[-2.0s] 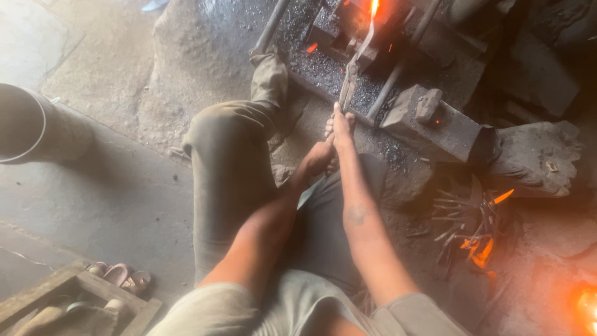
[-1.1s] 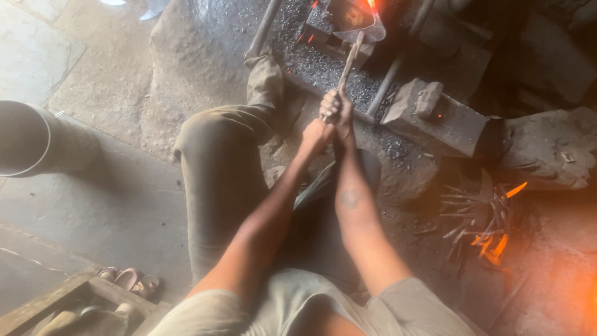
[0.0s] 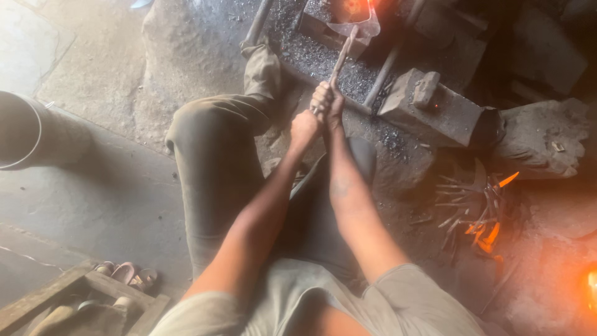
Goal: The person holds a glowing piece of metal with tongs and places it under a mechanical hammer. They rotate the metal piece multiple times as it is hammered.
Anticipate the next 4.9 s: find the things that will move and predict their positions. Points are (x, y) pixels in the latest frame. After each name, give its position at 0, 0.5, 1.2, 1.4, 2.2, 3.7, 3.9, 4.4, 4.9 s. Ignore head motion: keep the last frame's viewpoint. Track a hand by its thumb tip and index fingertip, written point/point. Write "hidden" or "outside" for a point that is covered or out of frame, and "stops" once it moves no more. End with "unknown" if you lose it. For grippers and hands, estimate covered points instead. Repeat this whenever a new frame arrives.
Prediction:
long metal tongs: (336, 72) (336, 75) (335, 56) (335, 56) (335, 71) stops
sickle blade with glowing tang: (370, 22) (355, 8) (369, 9) (367, 11) (372, 12) (368, 17) outside (362, 19) outside
left hand: (320, 114)/(312, 123) (324, 114)/(329, 131) (319, 100)/(312, 106) (318, 100)/(312, 106) (319, 112)/(315, 124) (322, 115)/(319, 131) (322, 113)/(326, 138) (327, 122)/(319, 122) (322, 110)/(325, 134)
right hand: (334, 77)/(331, 90) (325, 83)/(325, 97) (333, 66)/(328, 76) (332, 65)/(327, 76) (328, 79)/(324, 92) (330, 78)/(327, 89) (322, 83)/(323, 97) (333, 78)/(331, 89) (324, 79)/(324, 93)

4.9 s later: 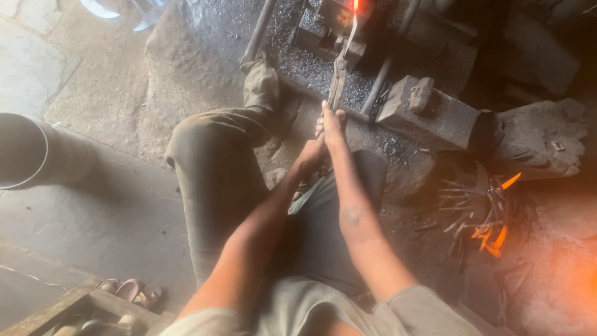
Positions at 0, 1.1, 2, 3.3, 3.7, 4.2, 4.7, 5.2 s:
sickle blade with glowing tang: (354, 25) (355, 25) (359, 27) (359, 26) (363, 49) (355, 31) (361, 50) (361, 28)

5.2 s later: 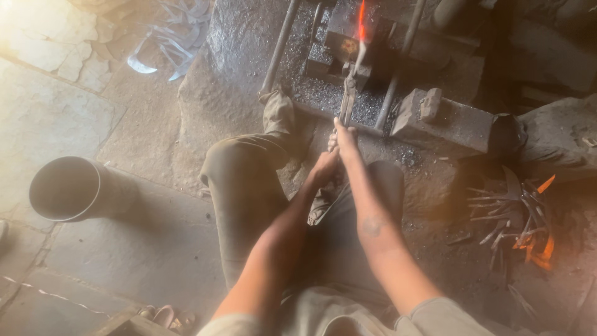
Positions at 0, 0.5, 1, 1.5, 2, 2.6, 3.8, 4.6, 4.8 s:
sickle blade with glowing tang: (362, 46) (368, 61) (363, 52) (364, 59) (365, 64) (365, 62) (368, 65) (356, 46) (366, 72)
left hand: (339, 145)/(343, 162) (337, 150)/(334, 160) (339, 148)/(342, 166) (339, 150)/(340, 162) (333, 151)/(331, 160) (338, 151)/(338, 167) (338, 149)/(335, 158) (339, 151)/(338, 172) (336, 157)/(334, 164)

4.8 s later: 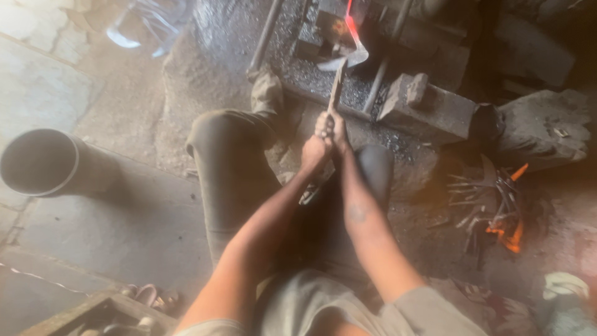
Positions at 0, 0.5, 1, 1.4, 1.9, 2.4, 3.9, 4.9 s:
long metal tongs: (334, 100) (336, 107) (338, 101) (342, 81) (344, 66) (342, 66) (334, 93) (331, 100)
sickle blade with glowing tang: (360, 50) (352, 42) (350, 32) (336, 25) (331, 6) (330, 14) (325, 30) (346, 31)
left hand: (326, 137)/(325, 145) (330, 141)/(333, 159) (335, 139)/(333, 155) (335, 125)/(340, 135) (338, 96)/(346, 112) (332, 92)/(341, 107) (332, 132)/(336, 148) (330, 138)/(318, 150)
right hand: (330, 102)/(332, 119) (326, 114)/(327, 126) (328, 105)/(329, 119) (332, 96)/(335, 106) (339, 77)/(340, 88) (338, 79)/(339, 88) (326, 108)/(328, 118) (320, 108)/(324, 118)

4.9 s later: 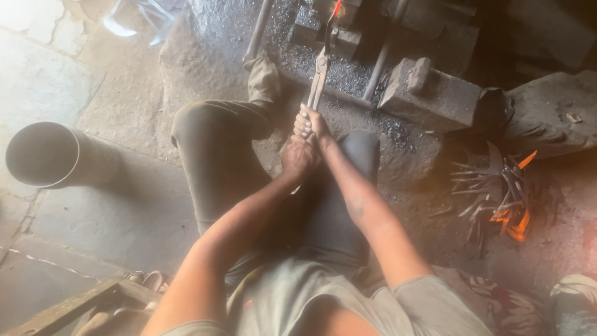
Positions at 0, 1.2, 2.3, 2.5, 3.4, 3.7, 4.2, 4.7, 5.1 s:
long metal tongs: (314, 97) outside (396, 239) (389, 255) (364, 253) (370, 249) (416, 201) (445, 169) (456, 159)
left hand: (313, 136)/(301, 147) (315, 173)/(312, 175) (324, 181)/(323, 182) (302, 174)/(301, 175) (322, 157)/(321, 159) (303, 140)/(305, 140) (217, 95)/(221, 89) (197, 97)/(200, 91) (192, 98)/(194, 90)
right hand: (302, 105)/(306, 115) (215, 6)/(225, 11) (396, 256)/(394, 254) (386, 272)/(384, 272) (361, 248)/(356, 254) (371, 245)/(367, 250) (409, 206)/(405, 207) (438, 170)/(436, 172) (451, 158)/(451, 159)

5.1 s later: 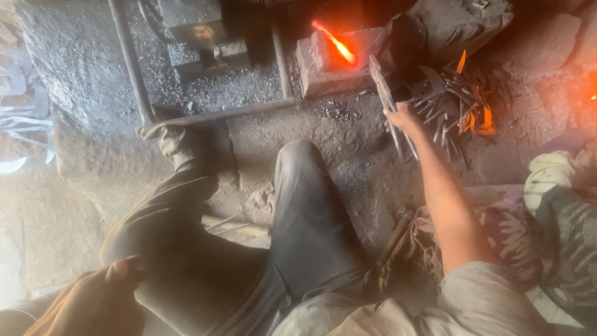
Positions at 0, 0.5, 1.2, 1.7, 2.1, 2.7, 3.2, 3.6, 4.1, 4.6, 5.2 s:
long metal tongs: (390, 107) (364, 123) (331, 100) (246, 86) (245, 84) (243, 76) (238, 69) (237, 69) (234, 66) (239, 77) (246, 86)
second sickle blade with glowing tang: (353, 60) (337, 68) (290, 59) (155, 75) (159, 58) (162, 39) (179, 22) (178, 21) (182, 16) (187, 25) (208, 41)
left hand: (73, 282)/(71, 271) (87, 286)/(83, 276) (315, 145)/(309, 152) (269, 117)/(289, 134) (269, 117)/(282, 134) (269, 114)/(284, 127) (260, 110)/(278, 116) (260, 100)/(269, 113) (260, 106)/(266, 118) (267, 118)/(267, 128) (272, 127)/(271, 136)
right hand: (385, 110)/(386, 110) (357, 133)/(359, 136) (320, 102)/(330, 117) (244, 100)/(250, 110) (245, 89)/(254, 101) (242, 83)/(250, 96) (243, 90)/(249, 95) (241, 88)/(243, 84) (237, 74)/(240, 90) (247, 81)/(250, 96) (254, 87)/(253, 103)

